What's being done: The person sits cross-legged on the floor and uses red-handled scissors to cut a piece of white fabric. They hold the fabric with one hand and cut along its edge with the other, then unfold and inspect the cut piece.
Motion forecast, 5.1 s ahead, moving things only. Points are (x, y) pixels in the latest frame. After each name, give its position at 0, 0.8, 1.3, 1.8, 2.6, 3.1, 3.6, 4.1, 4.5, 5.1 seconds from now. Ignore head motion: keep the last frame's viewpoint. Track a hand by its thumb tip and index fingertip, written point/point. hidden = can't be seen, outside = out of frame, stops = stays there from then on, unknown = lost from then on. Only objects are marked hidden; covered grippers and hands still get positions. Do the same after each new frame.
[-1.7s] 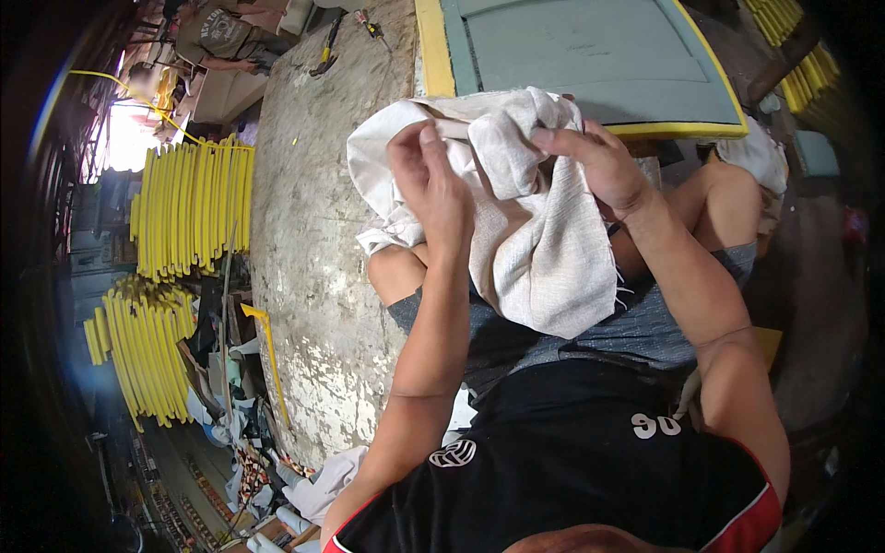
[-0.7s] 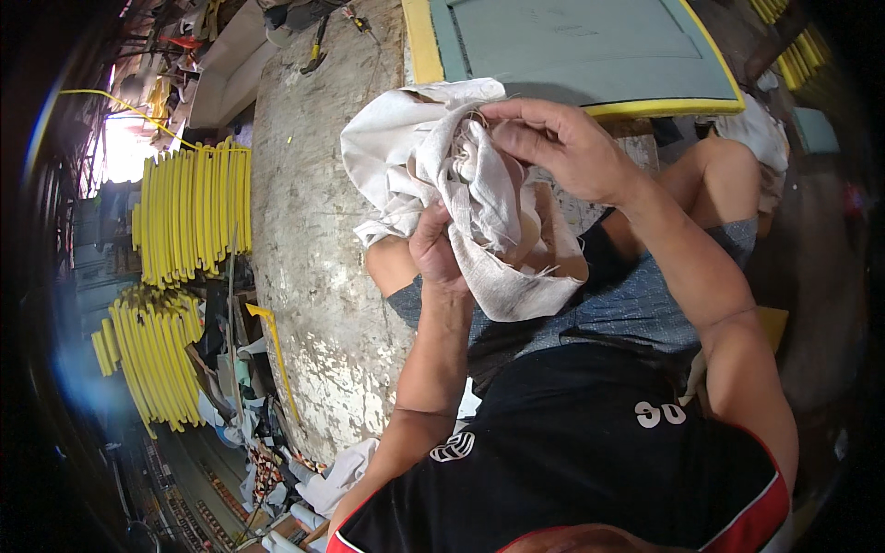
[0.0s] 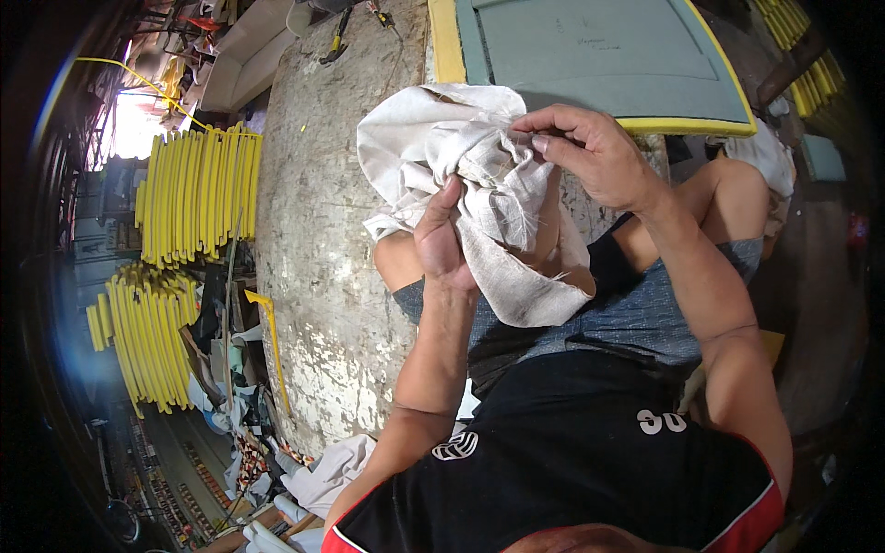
white fabric piece: (477, 187) (480, 189) (474, 181) (481, 181) (465, 171) (464, 179) (474, 178) (468, 177) (467, 171) (464, 188)
red-handled scissors: hidden hidden outside outside hidden hidden (543, 46) (539, 46) (556, 27) (550, 215)
left hand: (449, 182)/(476, 149) (461, 176)/(476, 150) (437, 182)/(460, 163) (442, 182)/(468, 165) (455, 175)/(470, 161) (453, 176)/(470, 161) (450, 179)/(471, 166) (447, 173)/(471, 161) (463, 172)/(479, 159) (462, 201)/(486, 178)
right hand: (538, 144)/(514, 129) (520, 165)/(528, 158) (537, 28)/(538, 24) outside (533, 22)/(521, 16) (551, 18)/(538, 6) (581, 34)/(581, 35) (584, 47)/(580, 43) (598, 10)/(594, 18) (556, 255)/(545, 243)

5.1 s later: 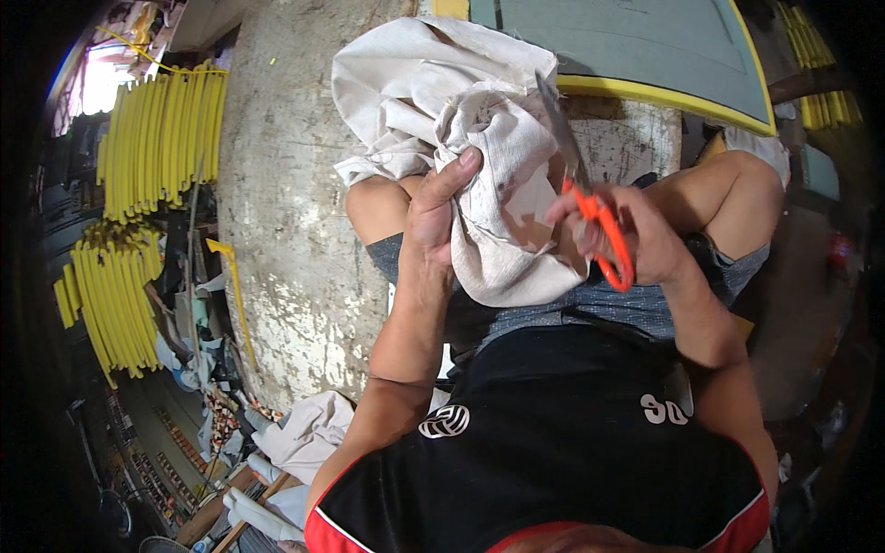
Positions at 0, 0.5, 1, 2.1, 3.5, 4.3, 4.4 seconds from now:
white fabric piece: (467, 138) (457, 147) stops
red-handled scissors: (584, 194) (568, 259) (559, 268) (557, 267) (559, 266) (554, 263) (553, 262)
left hand: (466, 155)/(494, 129) (448, 169)/(470, 134) (441, 173)/(462, 135) (446, 174)/(454, 137) (444, 176)/(451, 138) (460, 176)/(460, 136) (464, 166)/(463, 131)
right hand: (574, 234)/(560, 217) (577, 288)/(560, 304) (576, 290)/(558, 314) (582, 282)/(557, 318) (583, 280)/(560, 317) (584, 271)/(551, 323) (585, 272)/(548, 327)

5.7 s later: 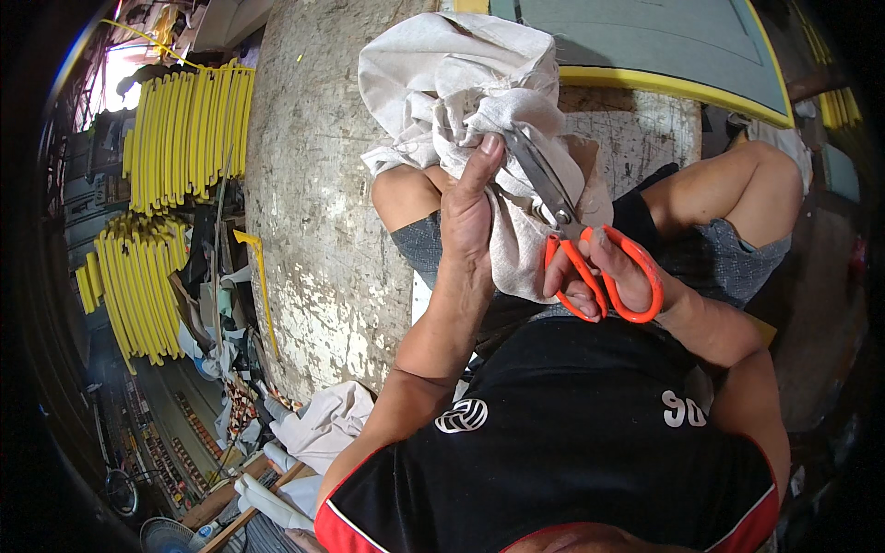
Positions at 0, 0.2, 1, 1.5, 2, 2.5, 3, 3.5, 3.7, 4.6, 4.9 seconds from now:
right hand: (604, 232)/(556, 295) (599, 230)/(560, 298) (601, 227)/(554, 292) (592, 229)/(555, 293) (600, 219)/(559, 294) (598, 222)/(559, 291) (605, 212)/(559, 292) (610, 207)/(561, 293) (611, 205)/(560, 292) (606, 208)/(561, 291) (619, 202)/(563, 292)

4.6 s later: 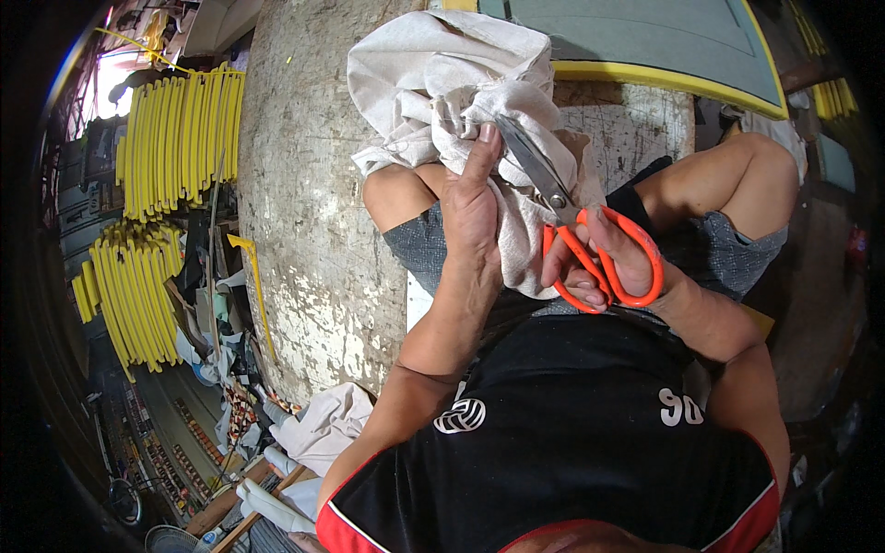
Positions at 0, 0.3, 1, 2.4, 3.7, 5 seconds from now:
white fabric piece: (465, 122) (465, 122) (465, 121) (462, 122) (464, 121) (491, 126)
red-handled scissors: (564, 212) (567, 209) (560, 211) (564, 212) (561, 209) (636, 153)
left hand: (487, 129)/(506, 113) (487, 129)/(507, 113) (493, 128)/(501, 110) (492, 137)/(504, 117) (493, 127)/(495, 109) (522, 150)/(516, 122)
right hand: (599, 202)/(555, 288) (612, 196)/(557, 289) (576, 217)/(548, 270) (589, 210)/(558, 280) (582, 215)/(556, 268) (576, 178)/(581, 128)

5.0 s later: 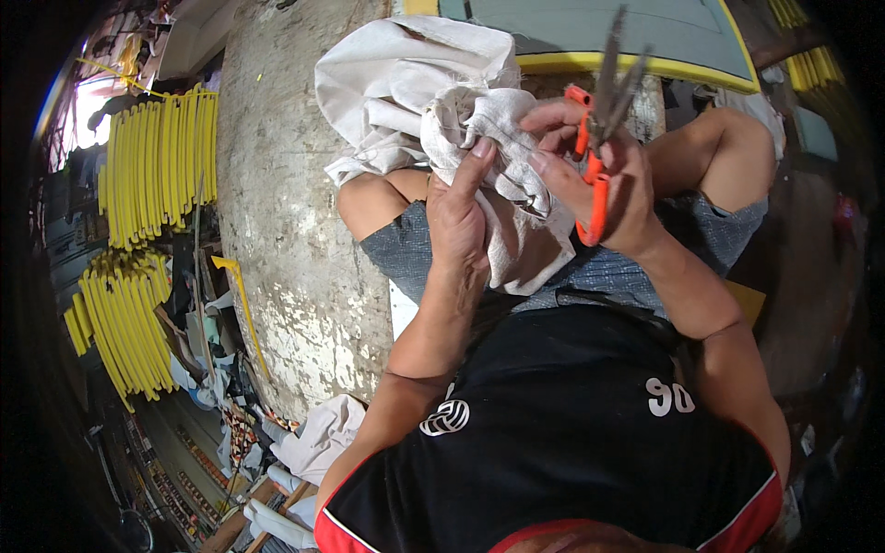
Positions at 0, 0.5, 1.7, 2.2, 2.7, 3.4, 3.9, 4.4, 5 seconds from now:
white fabric piece: (449, 124) (458, 127) (467, 128) (465, 127) (465, 129) stops
red-handled scissors: (597, 135) (580, 138) (601, 121) (609, 109) (590, 120) (593, 113) (591, 243) (600, 239) (599, 236)
left hand: (483, 145)/(476, 119) (514, 146)/(509, 118) (529, 155)/(533, 132) (533, 156)/(539, 127) (526, 150)/(529, 126) (514, 152)/(518, 121) (507, 153)/(508, 126) (520, 156)/(517, 133) (527, 162)/(526, 144)
right hand: (539, 167)/(538, 117) (542, 153)/(544, 117) (558, 143)/(558, 119) (563, 133)/(561, 121) (552, 143)/(555, 119) (562, 131)/(566, 113) (587, 269)/(582, 281) (593, 259)/(599, 289) (590, 259)/(596, 269)

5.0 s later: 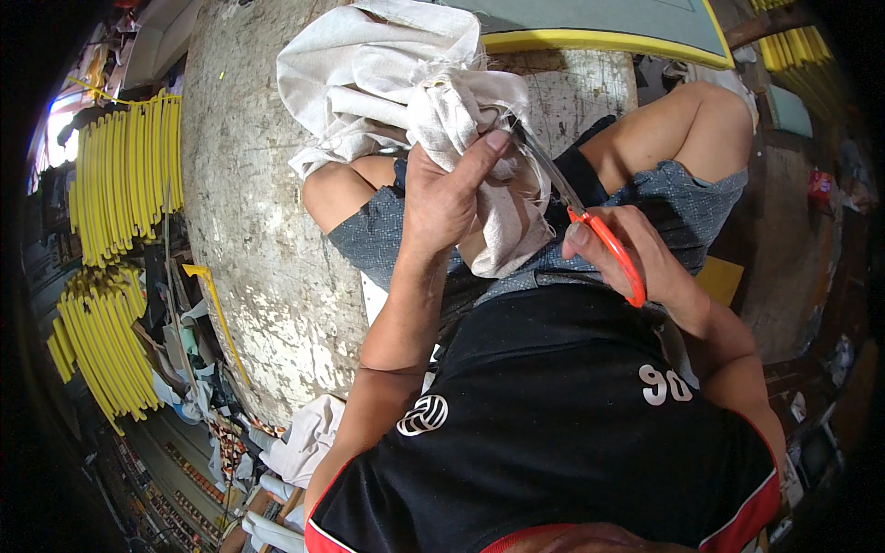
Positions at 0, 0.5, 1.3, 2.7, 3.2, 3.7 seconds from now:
red-handled scissors: (577, 210) (585, 122) (574, 113) (573, 216) stops
left hand: (498, 135)/(495, 117) (509, 145)/(510, 124) (499, 159)/(494, 125) (480, 132)/(491, 110) stops
right hand: (570, 233)/(576, 245) (551, 151)/(560, 118) (536, 150)/(538, 133) (562, 246)/(575, 254) (564, 253)/(567, 232) (561, 244)/(568, 242)

